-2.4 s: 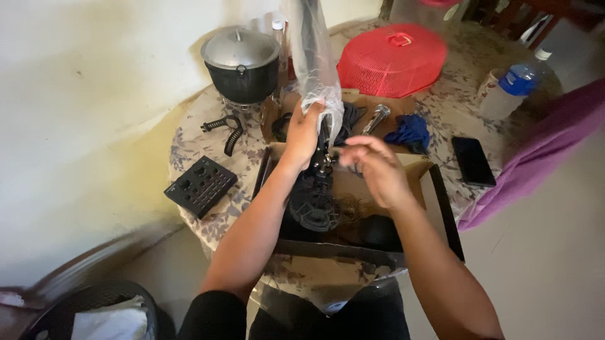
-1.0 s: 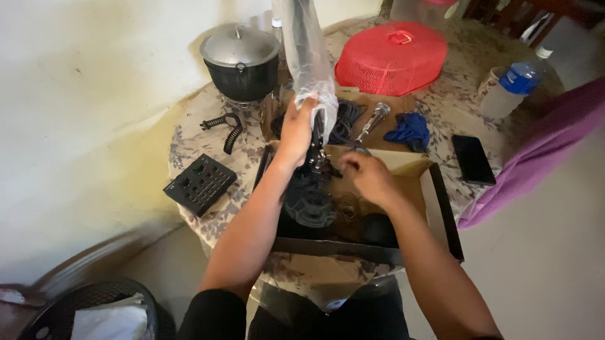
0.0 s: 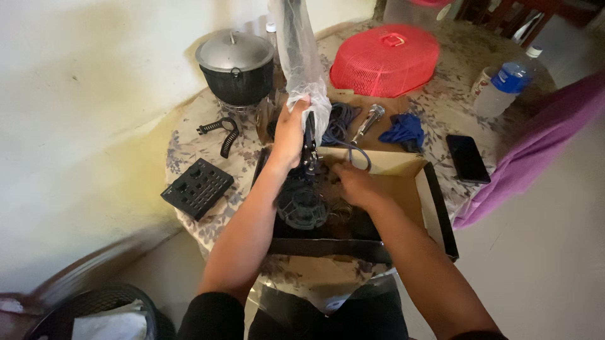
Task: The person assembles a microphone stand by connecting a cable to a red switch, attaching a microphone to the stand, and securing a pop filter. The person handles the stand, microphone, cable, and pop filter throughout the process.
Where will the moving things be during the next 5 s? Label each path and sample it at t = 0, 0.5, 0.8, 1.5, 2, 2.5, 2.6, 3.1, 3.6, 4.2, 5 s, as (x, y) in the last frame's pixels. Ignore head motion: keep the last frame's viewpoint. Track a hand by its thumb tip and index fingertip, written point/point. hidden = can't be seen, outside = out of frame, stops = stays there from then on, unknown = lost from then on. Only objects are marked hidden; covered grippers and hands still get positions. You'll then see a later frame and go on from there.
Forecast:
microphone boom arm in plastic sleeve: (303, 77) (301, 79) (306, 81) (307, 83) (308, 82) (304, 81) (302, 80) (300, 80) (296, 81) (292, 82) (273, 79)
black ring shock mount: (302, 207) (303, 205) (306, 208) (304, 209) (306, 208) (309, 207) (312, 206) (318, 200) (335, 196) (337, 198) (350, 138)
left hand: (303, 99)/(309, 95) (301, 99)/(309, 95) (304, 101)/(310, 96) (305, 102)/(310, 99) (308, 101)/(313, 97) (303, 101)/(310, 96) (300, 101)/(308, 95) (299, 97)/(307, 95) (294, 97)/(307, 94) (291, 95)/(303, 90) (274, 93)/(279, 83)
right hand: (337, 193)/(335, 177) (340, 156)/(331, 143) (334, 158)/(326, 139) (333, 161)/(325, 145) (332, 163)/(324, 154) (321, 175)/(321, 150) (315, 175)/(316, 164) (319, 178)/(321, 158) (322, 175)/(317, 165) (322, 177)/(318, 169) (350, 158)/(340, 155)

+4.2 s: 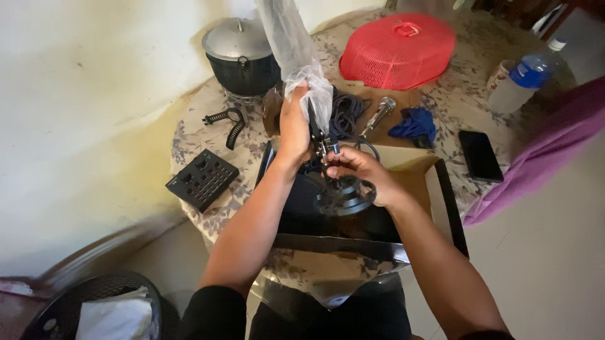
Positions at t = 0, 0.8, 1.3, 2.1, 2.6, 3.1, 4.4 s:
microphone boom arm in plastic sleeve: (302, 72) (281, 69) (279, 70) (282, 68) (278, 66) (303, 73) (307, 75)
black ring shock mount: (345, 195) (361, 133) (362, 117) (352, 117) (359, 134) (329, 195) (323, 200)
left hand: (300, 86)/(313, 81) (283, 83)/(287, 73) (281, 84)/(284, 75) (284, 86)/(290, 79) (282, 84)/(289, 78) (301, 89)/(311, 83) (306, 90)/(315, 86)
right hand: (330, 172)/(326, 163) (360, 154)/(350, 150) (360, 148)/(351, 154) (361, 151)/(357, 159) (356, 157)/(346, 156) (336, 157)/(341, 132) (353, 163)/(341, 144)

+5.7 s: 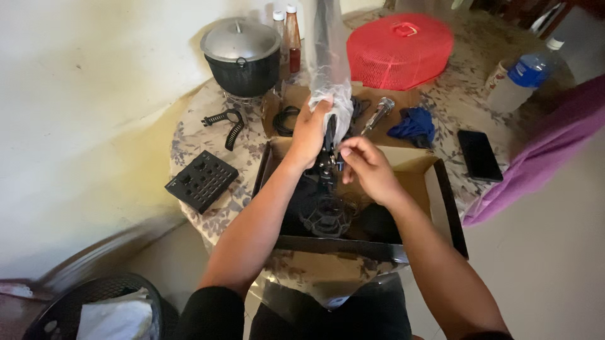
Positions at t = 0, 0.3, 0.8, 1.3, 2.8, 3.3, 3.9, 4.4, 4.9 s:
microphone boom arm in plastic sleeve: (328, 80) (314, 78) (318, 78) (333, 80) (306, 76) (311, 78) (310, 76) (300, 76) (296, 74)
black ring shock mount: (326, 215) (322, 209) (320, 211) (321, 217) (313, 182) (319, 190) (322, 196) (326, 188) (318, 184)
left hand: (325, 101)/(328, 94) (313, 97)/(323, 96) (317, 97)/(327, 94) (329, 104)/(336, 101) (304, 97)/(312, 96) (310, 100)/(320, 97) (312, 99)/(313, 89) (306, 99)/(306, 86) (297, 95)/(303, 93)
right hand: (345, 153)/(341, 152) (337, 170)/(337, 151) (335, 169)/(335, 153) (342, 161)/(341, 172) (330, 191)/(318, 178) (337, 180)/(328, 190) (334, 192)/(324, 190) (330, 189)/(322, 178) (343, 167)/(333, 169)

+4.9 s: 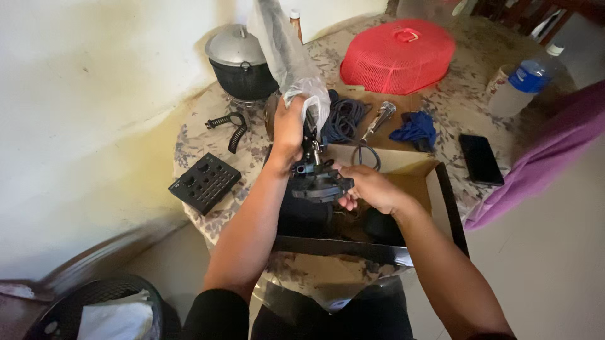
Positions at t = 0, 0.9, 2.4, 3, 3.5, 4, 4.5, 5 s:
black ring shock mount: (320, 186) (323, 187) (327, 202) (332, 210) (335, 216) (335, 216) (334, 218) (351, 208)
left hand: (300, 98)/(306, 96) (298, 98)/(306, 96) (305, 98)/(304, 85) (305, 96)/(297, 77) (309, 96)/(297, 76) (305, 95)/(294, 75) (304, 96)/(296, 75) (300, 91)/(287, 74)
right hand: (345, 169)/(335, 171) (344, 172)/(333, 171) (334, 182)/(329, 180) (334, 185)/(328, 177) (333, 189)/(332, 180) (335, 182)/(331, 175) (337, 175)/(331, 175) (342, 162)/(336, 164)

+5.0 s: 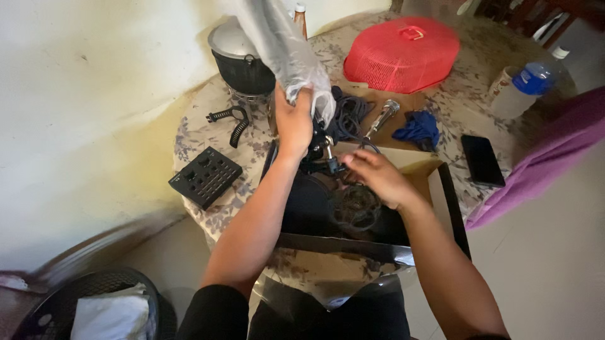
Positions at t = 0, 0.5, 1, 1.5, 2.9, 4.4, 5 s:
microphone boom arm in plastic sleeve: (299, 70) (272, 64) (259, 66) (261, 65) (234, 64) (294, 60) (285, 59)
black ring shock mount: (354, 206) (370, 184) (382, 161) (380, 167) (372, 144) (388, 167) (403, 154)
round black pop filter: (305, 203) (305, 203) (305, 203) (307, 202) (348, 169) (322, 178) (322, 178)
left hand: (307, 85)/(294, 68) (290, 79)/(272, 67) (287, 77)/(260, 69) (291, 79)/(264, 68) (252, 72)/(248, 68) (304, 64)/(291, 54) (300, 64)/(283, 57)
right hand: (347, 159)/(340, 161) (379, 137)/(366, 145) (351, 189)/(352, 186) (324, 207)/(336, 206) (374, 173)/(368, 172) (334, 242)/(320, 236) (332, 229)/(329, 225)

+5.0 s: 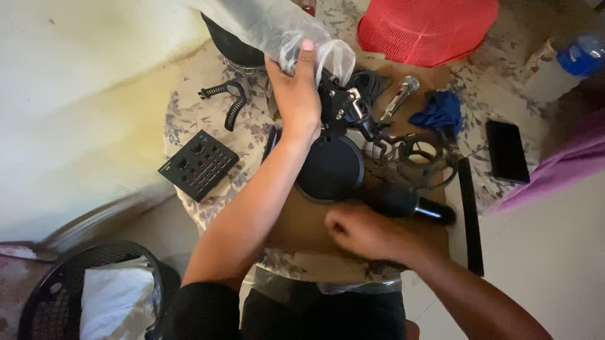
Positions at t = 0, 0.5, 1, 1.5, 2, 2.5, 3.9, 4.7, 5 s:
microphone boom arm in plastic sleeve: (285, 38) (306, 48) (315, 49) (304, 54) (307, 57) (313, 55) (307, 52) stops
black ring shock mount: (423, 161) (426, 199) (395, 214) (378, 222) (356, 218) (352, 223) (347, 216) stops
left hand: (304, 46)/(284, 33) (325, 62)/(309, 45) (339, 73)/(321, 57) (327, 75)/(315, 62) (321, 74)/(313, 62) (324, 75)/(319, 63) stops
right hand: (334, 235)/(332, 230) (425, 146)/(403, 146) (388, 179)/(379, 165) (378, 173)/(369, 167) (380, 160)/(366, 179) (368, 187)/(367, 177) (366, 172)/(360, 184) (361, 191)/(355, 177) (371, 165)/(356, 188)

